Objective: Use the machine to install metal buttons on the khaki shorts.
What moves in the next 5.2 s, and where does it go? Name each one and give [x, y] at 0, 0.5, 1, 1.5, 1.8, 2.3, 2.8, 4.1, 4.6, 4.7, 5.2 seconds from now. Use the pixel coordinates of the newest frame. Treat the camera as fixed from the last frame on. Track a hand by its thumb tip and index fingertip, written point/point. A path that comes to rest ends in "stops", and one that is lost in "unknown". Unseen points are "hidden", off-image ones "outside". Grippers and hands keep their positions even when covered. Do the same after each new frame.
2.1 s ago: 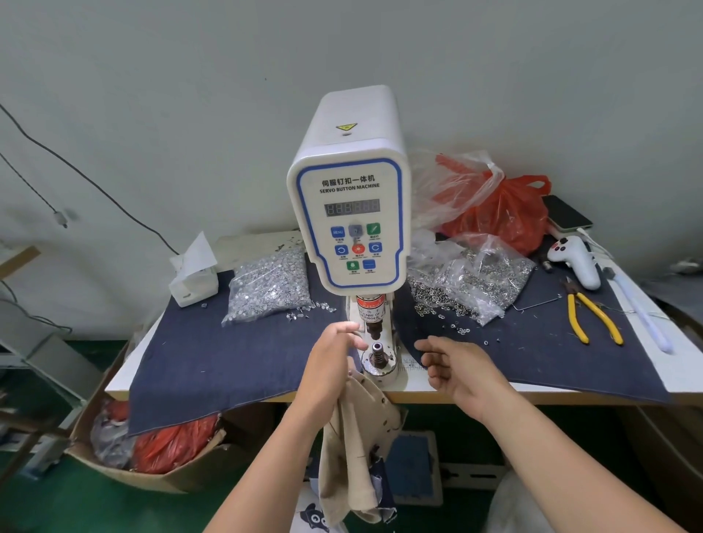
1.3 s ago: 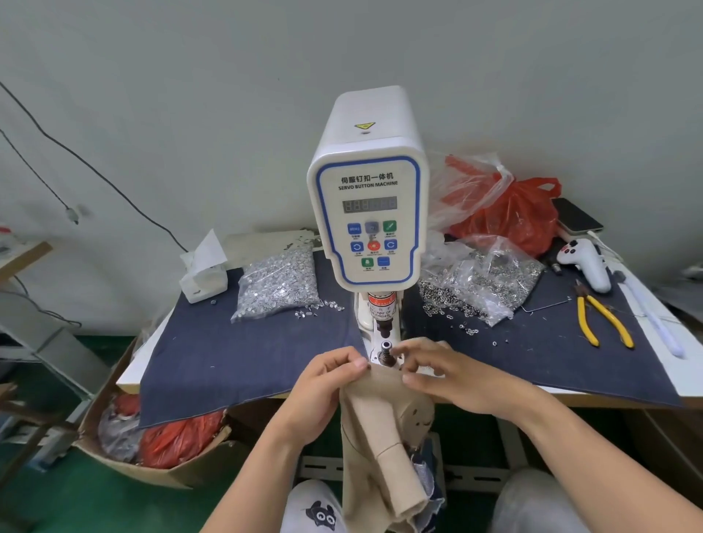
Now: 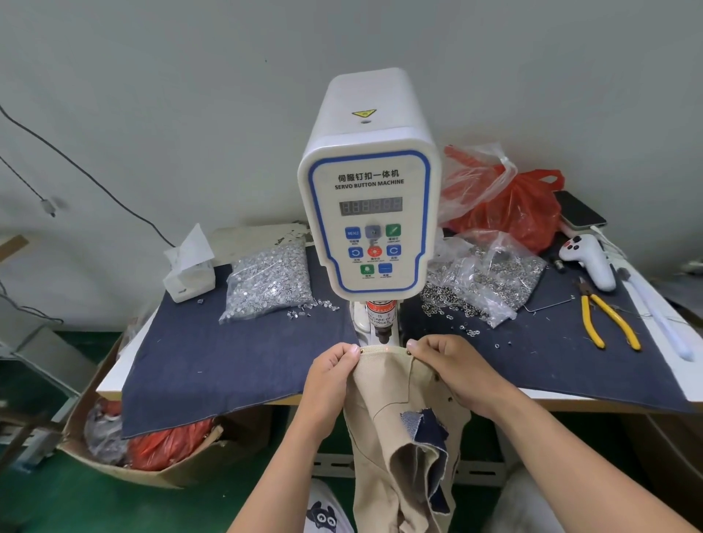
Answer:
khaki shorts: [401, 434] [402, 436] [400, 432] [400, 437] [423, 454] [398, 460] [399, 442] [357, 449] [325, 436] [317, 435] [323, 419]
left hand: [356, 348]/[362, 370] [357, 349]/[360, 372] [357, 347]/[362, 370] [364, 354]/[365, 380] [394, 382]/[386, 400] [361, 376]/[365, 377] [360, 388]/[376, 376] [334, 390]/[342, 378] [327, 322]/[333, 363] [324, 318]/[328, 353] [304, 317]/[295, 320]
right hand: [406, 340]/[429, 365] [407, 340]/[425, 365] [408, 341]/[429, 364] [411, 359]/[402, 367] [396, 378]/[391, 372] [410, 371]/[410, 383] [410, 365]/[409, 376] [457, 314]/[452, 314] [424, 341]/[422, 337] [418, 343]/[417, 342] [386, 351]/[386, 353]

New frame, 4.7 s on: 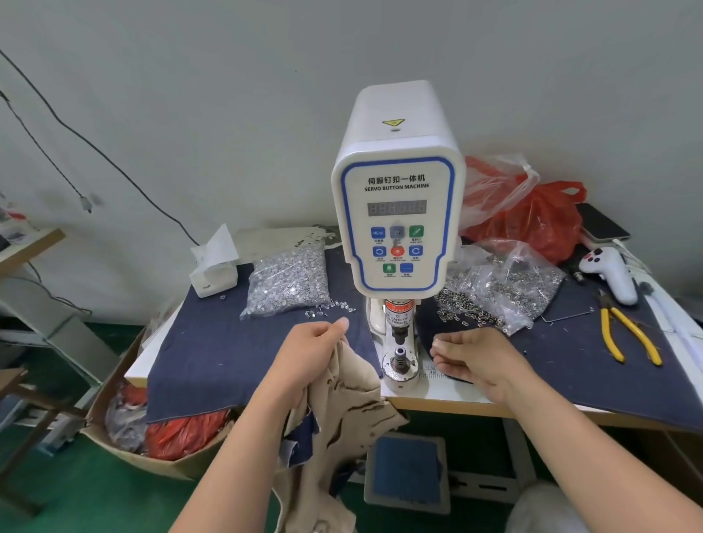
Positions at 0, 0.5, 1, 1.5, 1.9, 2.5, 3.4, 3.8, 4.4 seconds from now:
khaki shorts: [332, 429] [336, 416] [341, 415] [343, 412] [344, 411] [335, 409] [410, 452] [389, 450] [390, 450]
small metal button cap: hidden hidden hidden hidden hidden hidden [397, 363] [402, 347] [400, 348]
left hand: [343, 317]/[345, 350] [322, 316]/[313, 319] [312, 314]/[313, 313] [309, 313]/[310, 311] [308, 314]/[309, 311] [307, 311]/[311, 314] [399, 361]/[409, 372] [368, 355]/[384, 374] [368, 354]/[382, 372]
right hand: [434, 346]/[432, 345] [402, 351]/[401, 353] [402, 347]/[400, 352] [412, 347]/[402, 350] [445, 351]/[429, 357] [446, 350]/[432, 358] [401, 366]/[400, 364] [402, 344]/[406, 349] [400, 347]/[407, 348]

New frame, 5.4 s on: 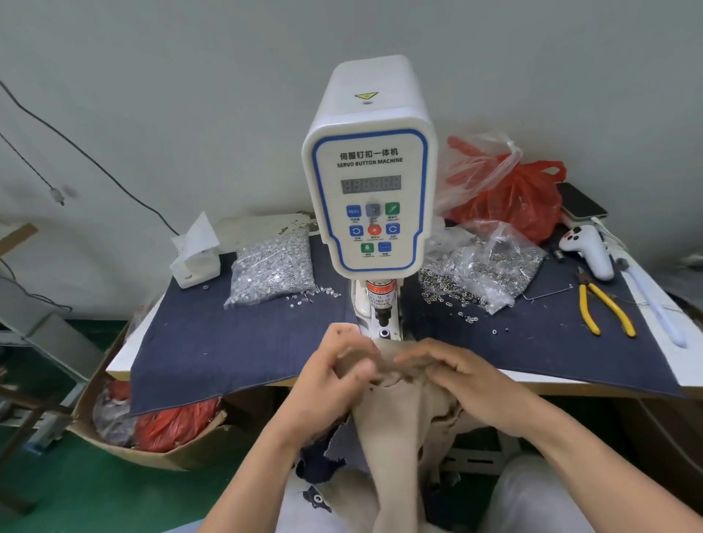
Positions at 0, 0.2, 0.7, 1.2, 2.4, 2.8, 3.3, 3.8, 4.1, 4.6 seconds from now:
khaki shorts: [393, 431] [393, 448] [414, 435] [402, 424] [393, 409] [394, 413] [394, 410] [394, 411] [396, 413] [382, 431]
left hand: [377, 358]/[380, 352] [385, 412]/[389, 389] [369, 364]/[371, 378] [359, 338]/[363, 361] [352, 332]/[358, 349] [354, 330]/[360, 347] [353, 328]/[360, 347] [353, 330]/[360, 351] [354, 332]/[360, 352] [369, 358]/[372, 376]
right hand: [431, 369]/[395, 363] [414, 368]/[400, 373] [416, 389]/[413, 377] [403, 352]/[408, 367] [406, 330]/[397, 331] [406, 332]/[399, 332] [408, 331]/[398, 331] [408, 331]/[398, 331] [409, 336]/[399, 336] [396, 370]/[387, 367]

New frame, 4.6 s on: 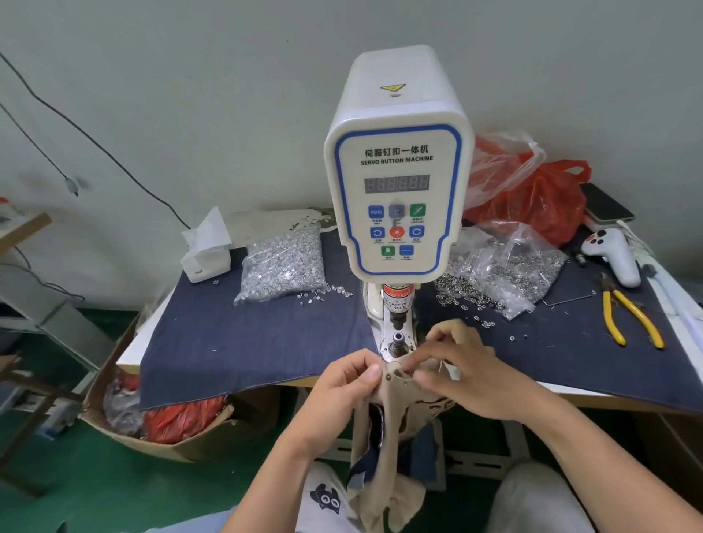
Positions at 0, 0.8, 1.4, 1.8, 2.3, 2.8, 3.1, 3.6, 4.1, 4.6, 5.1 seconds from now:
khaki shorts: [395, 440] [422, 437] [368, 440] [361, 438] [344, 446] [347, 451] [353, 451] [366, 440] [361, 446] [415, 432] [395, 432]
left hand: [382, 363]/[385, 382] [399, 380]/[390, 379] [319, 370]/[309, 365] [327, 381]/[326, 361] [305, 368]/[313, 369] [303, 354]/[303, 374] [312, 352]/[321, 366] [310, 345]/[305, 359] [293, 364]/[280, 381] [346, 356]/[364, 368] [331, 339]/[351, 361]
right hand: [411, 377]/[401, 373] [426, 359]/[434, 369] [499, 308]/[495, 313] [422, 314]/[429, 326] [400, 328]/[402, 333] [401, 326]/[397, 335] [399, 324]/[395, 332] [412, 428]/[417, 422] [392, 409]/[383, 402] [412, 390]/[418, 384] [424, 359]/[431, 376]

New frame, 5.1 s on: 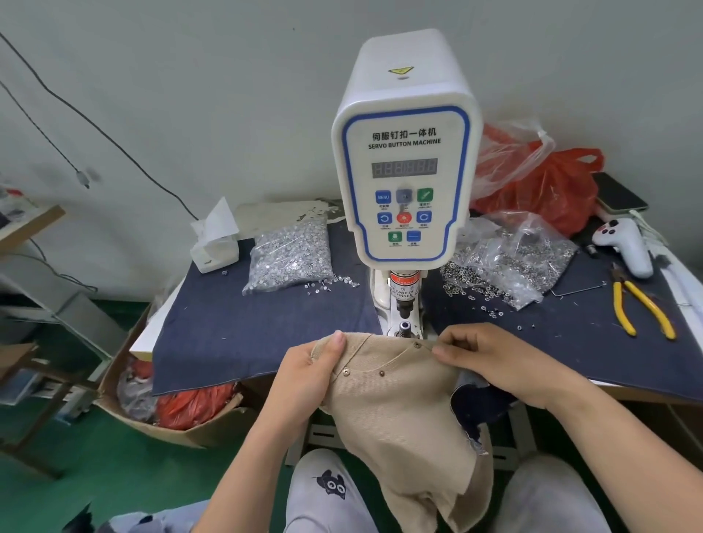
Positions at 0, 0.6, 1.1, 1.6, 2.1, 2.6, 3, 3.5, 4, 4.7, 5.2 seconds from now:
khaki shorts: [401, 418] [308, 376] [315, 388] [340, 407] [420, 450] [406, 449] [405, 456] [406, 456] [408, 456] [403, 443] [482, 453]
small metal button cap: hidden hidden hidden [352, 313] [403, 335] [405, 322] [404, 323] [405, 324] hidden hidden hidden
left hand: [338, 327]/[357, 349] [300, 293]/[299, 292] [302, 287]/[306, 288] [346, 311]/[351, 309] [407, 338]/[418, 345] [373, 328]/[387, 347] [370, 330]/[383, 351] [370, 332]/[385, 354] [369, 325]/[386, 340] [364, 320]/[369, 331] [427, 388]/[416, 366]
right hand: [430, 347]/[438, 364] [483, 298]/[492, 296] [488, 295]/[490, 301] [489, 292]/[492, 300] [408, 343]/[407, 337] [404, 322]/[410, 324] [406, 323]/[415, 320] [404, 322]/[414, 322] [403, 361]/[399, 361] [410, 420]/[418, 414] [424, 371]/[431, 376]

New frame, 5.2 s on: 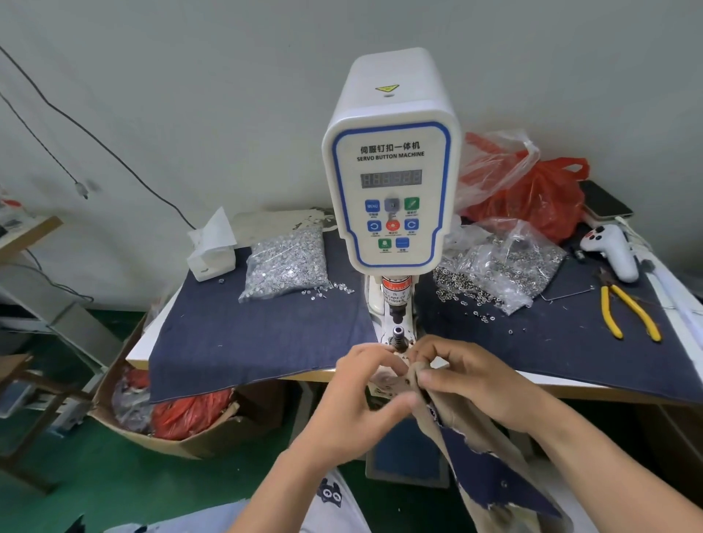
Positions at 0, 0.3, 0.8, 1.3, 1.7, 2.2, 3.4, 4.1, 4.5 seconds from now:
khaki shorts: [472, 453] [483, 456] [454, 453] [446, 414] [439, 407] [439, 410] [438, 413] [436, 436] hidden
left hand: [419, 390]/[408, 370] [421, 387]/[411, 384] [392, 367]/[387, 385] [377, 332]/[370, 354] [372, 328]/[373, 350] [370, 328]/[372, 349] [370, 328]/[373, 350] [365, 403]/[383, 400] unknown
right hand: [415, 373]/[422, 378] [428, 381]/[435, 383] [418, 382]/[431, 387] [422, 334]/[415, 333] [418, 327]/[410, 326] [418, 326]/[411, 325] [420, 325]/[411, 326] [414, 367]/[403, 359] [422, 346]/[404, 341]

